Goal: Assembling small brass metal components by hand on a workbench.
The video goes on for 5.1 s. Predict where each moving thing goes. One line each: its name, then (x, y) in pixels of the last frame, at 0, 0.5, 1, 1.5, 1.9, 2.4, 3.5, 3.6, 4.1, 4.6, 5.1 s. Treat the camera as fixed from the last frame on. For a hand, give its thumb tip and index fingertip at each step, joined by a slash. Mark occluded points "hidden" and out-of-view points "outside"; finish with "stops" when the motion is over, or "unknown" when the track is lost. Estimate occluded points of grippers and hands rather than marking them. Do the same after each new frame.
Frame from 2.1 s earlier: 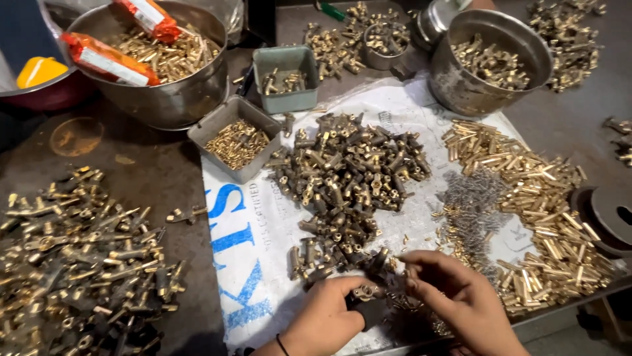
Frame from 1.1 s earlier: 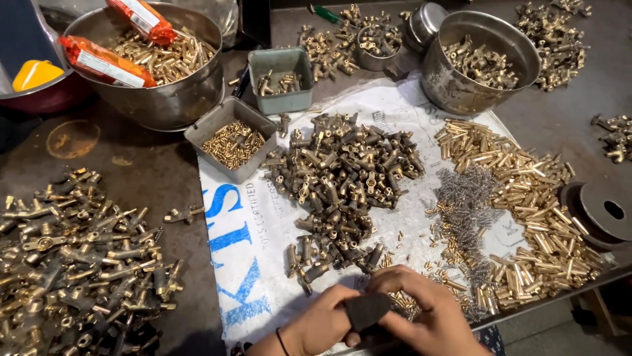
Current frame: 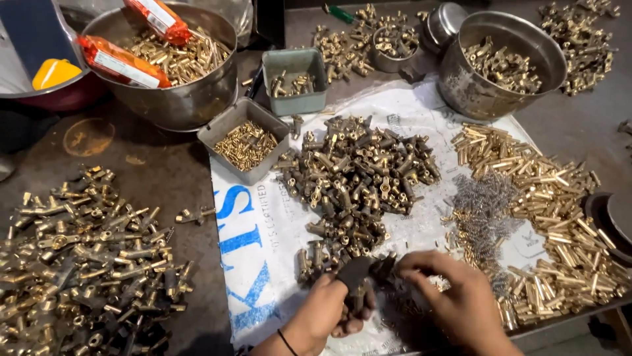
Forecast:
brass valve body: (357, 297) (356, 302) (356, 293) (357, 283) (368, 291) (363, 297) (369, 293) (374, 297) (375, 304) (367, 299) (358, 294)
left hand: (354, 271)/(367, 303) (355, 278)/(370, 289) (369, 284)/(375, 307) (379, 299)/(372, 283) (380, 307)/(372, 299) (367, 311)/(368, 288) (369, 314)/(380, 294) (379, 314)/(381, 298) (387, 321)/(391, 319) (377, 296)/(383, 315) (355, 261)/(368, 305)
right hand: (408, 272)/(408, 261) (374, 302)/(375, 289) (395, 280)/(379, 256) (406, 223)/(398, 209) (410, 215)/(422, 213) (381, 302)/(381, 291) (403, 285)/(397, 273) (395, 282)/(392, 274) (389, 297)/(391, 292) (440, 243)/(440, 231) (438, 241)/(443, 236)

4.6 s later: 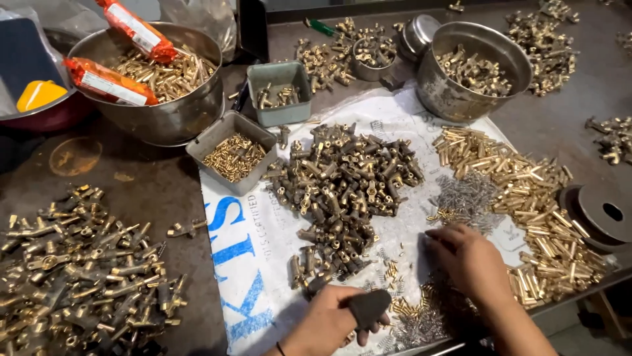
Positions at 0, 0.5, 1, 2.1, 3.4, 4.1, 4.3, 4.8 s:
brass valve body: (363, 304) (355, 299) (351, 295) (358, 315) hidden (362, 283) (355, 280) (355, 294)
left hand: (373, 300)/(380, 318) (350, 266)/(365, 309) (348, 272)/(366, 298) (364, 281)/(379, 298) (366, 299)/(369, 306) (361, 302)/(358, 278) (367, 295)/(359, 279) (371, 309)/(377, 291)
right hand: (431, 244)/(431, 233) (430, 243)/(434, 238) (395, 286)/(392, 269) (381, 308)/(383, 299) (372, 272)/(364, 244) (391, 263)/(389, 240) (386, 274)/(386, 261) (384, 288)/(382, 274)

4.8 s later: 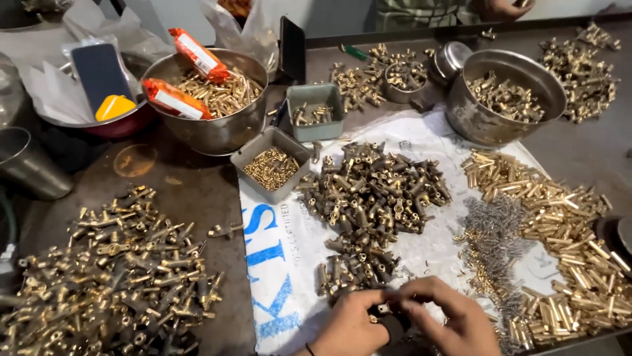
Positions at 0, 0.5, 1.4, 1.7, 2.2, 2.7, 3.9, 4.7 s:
brass valve body: (380, 311) (394, 341) hidden hidden hidden hidden hidden hidden
brass valve body: hidden hidden hidden (377, 274) (412, 296) (423, 316) (402, 312) (412, 289)
left hand: (395, 327)/(402, 310) outside/(404, 349) unknown
right hand: (409, 308)/(407, 293) (415, 345)/(424, 339) (573, 270)/(573, 255) (553, 253)/(556, 240) (450, 301)/(441, 290) (444, 309)/(435, 300) (419, 309)/(420, 298) (430, 245)/(435, 233)

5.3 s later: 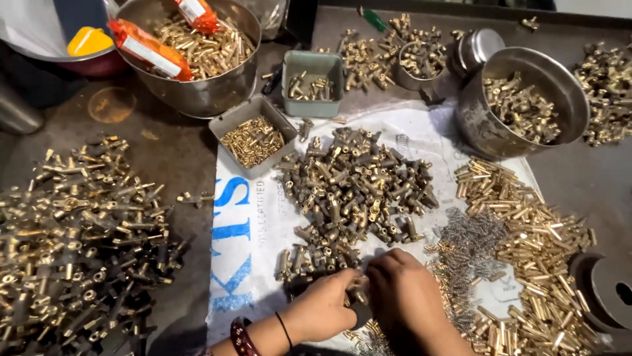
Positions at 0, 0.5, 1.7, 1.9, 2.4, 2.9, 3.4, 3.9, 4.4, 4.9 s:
brass valve body: (357, 291) (360, 293) (364, 286) (365, 289) (365, 299) (367, 298) (368, 296) (376, 302) (355, 298) (355, 304)
left hand: (357, 311)/(364, 286) (358, 312)/(368, 299) (367, 308)/(381, 298) (369, 311)/(376, 305) (366, 315)/(371, 298) (370, 317)/(376, 305) (372, 315)/(374, 308) (382, 328)/(386, 325) (363, 270)/(368, 308) (358, 274)/(368, 299)
right hand: (375, 277)/(374, 267) (378, 286)/(377, 266) (396, 300)/(395, 280) (394, 306)/(392, 284) (380, 302)/(383, 291) (507, 279)/(507, 262) (463, 285)/(459, 270) (395, 321)/(394, 294) (393, 281)/(391, 268) (375, 306)/(377, 296)

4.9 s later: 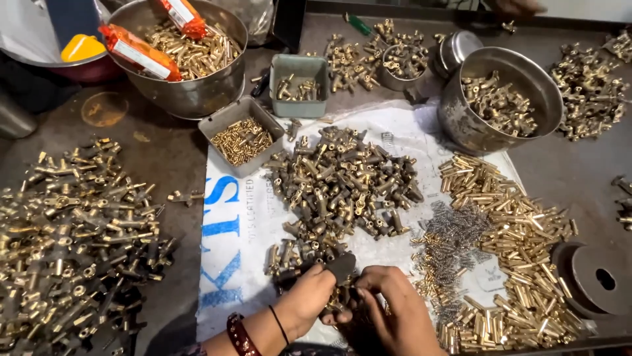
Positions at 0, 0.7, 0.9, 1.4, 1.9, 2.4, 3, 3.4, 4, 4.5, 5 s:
brass valve body: (344, 293) (356, 281) (359, 278) (361, 294) (357, 258) (333, 251) (353, 292) (346, 293) (344, 287) (345, 290) (348, 266)
left hand: (346, 263)/(356, 287) (361, 281)/(362, 301) (366, 293)/(362, 270) (360, 308)/(363, 293) (354, 271)/(357, 255) (345, 263)/(351, 250) (353, 303)/(363, 291) (348, 308)/(358, 295) (354, 301)/(364, 288) (357, 304)/(369, 290) (359, 276)/(361, 267)
right hand: (363, 293)/(365, 283) (392, 235)/(393, 220) (398, 254)/(398, 240) (425, 245)/(427, 234) (370, 295)/(368, 278) (351, 304)/(346, 290) (402, 281)/(404, 266) (384, 273)/(384, 258) (363, 291)/(366, 282) (362, 298)/(359, 279) (512, 256)/(512, 240)

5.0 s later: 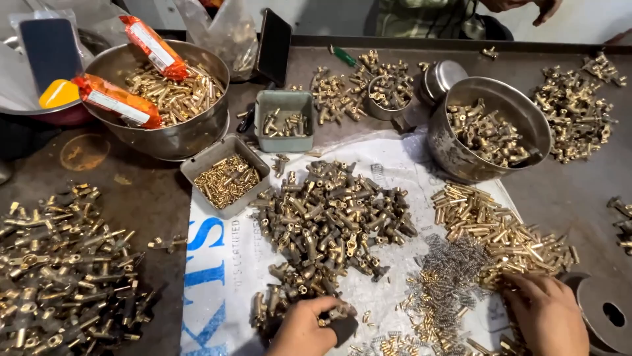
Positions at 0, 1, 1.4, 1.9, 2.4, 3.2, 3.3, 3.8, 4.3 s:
brass valve body: (338, 313) (358, 328) (367, 335) (358, 333) (350, 328) (336, 318) (332, 327) (315, 335) hidden
left hand: (350, 325)/(352, 314) (302, 346)/(302, 350) (361, 343)/(381, 319) (365, 342)/(375, 331) unknown
right hand: (509, 292)/(508, 274) (476, 305)/(479, 292) (401, 321)/(400, 309) (388, 322)/(389, 313) (404, 305)/(397, 294) (353, 321)/(356, 312) (350, 325)/(355, 315) (358, 335)/(364, 327) (375, 275)/(382, 253)

